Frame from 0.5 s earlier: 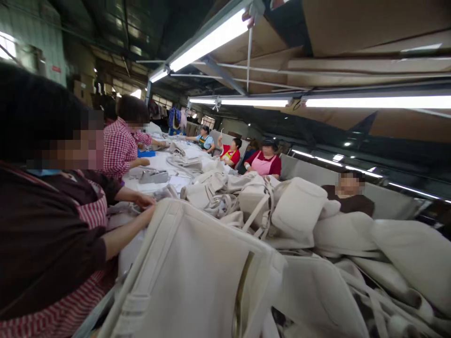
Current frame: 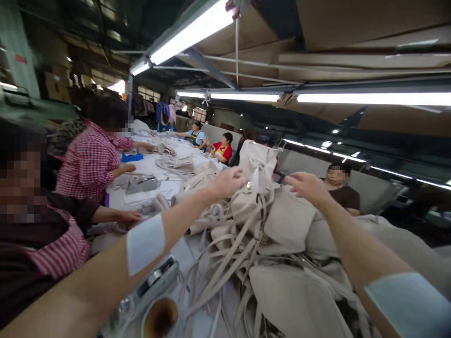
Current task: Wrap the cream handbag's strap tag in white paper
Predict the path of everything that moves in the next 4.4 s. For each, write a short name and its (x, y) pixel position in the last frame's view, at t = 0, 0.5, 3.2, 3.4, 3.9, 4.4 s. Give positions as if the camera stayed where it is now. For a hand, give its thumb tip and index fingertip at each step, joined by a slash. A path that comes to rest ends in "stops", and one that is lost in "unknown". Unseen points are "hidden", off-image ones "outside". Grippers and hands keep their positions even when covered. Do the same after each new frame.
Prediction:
cream handbag with long straps: (255, 178) (254, 204) hidden hidden hidden hidden
soft cream handbag: (289, 218) (289, 218) (295, 233) (298, 251) (297, 259) (299, 260)
crumpled cream handbag with straps: hidden hidden (259, 228) (258, 237) (257, 247) (256, 244)
left hand: (247, 180)/(244, 176) outside (256, 248)/(257, 253) (255, 268)/(255, 270) (255, 281)/(255, 272) (250, 279)/(254, 269)

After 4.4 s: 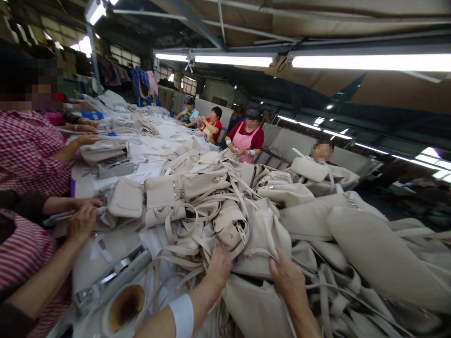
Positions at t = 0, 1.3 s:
soft cream handbag: (266, 241) (277, 252)
crumpled cream handbag with straps: (230, 225) (220, 233)
left hand: (221, 258)/(226, 248) (211, 267)/(219, 255)
right hand: (274, 258)/(272, 253) outside/(318, 327)

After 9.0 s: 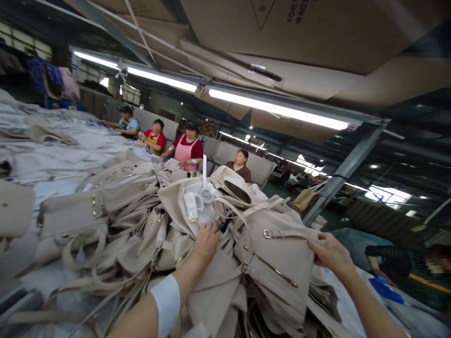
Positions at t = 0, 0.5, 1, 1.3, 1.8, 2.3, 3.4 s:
cream handbag with gold zipper: (276, 258) (273, 265) (253, 239) (246, 213) (231, 202) (226, 205) (243, 222)
left hand: (219, 236)/(218, 238) (218, 235)/(218, 238) (226, 234)/(237, 230) (231, 227)/(243, 219) (226, 224)/(224, 198) (217, 216)/(216, 200) (195, 293)/(213, 267)
right hand: (303, 240)/(308, 235) (303, 264)/(283, 260) (271, 221)/(271, 215) (259, 197)/(261, 194) (247, 184)/(245, 181) (240, 183)/(239, 181) (263, 210)/(263, 207)

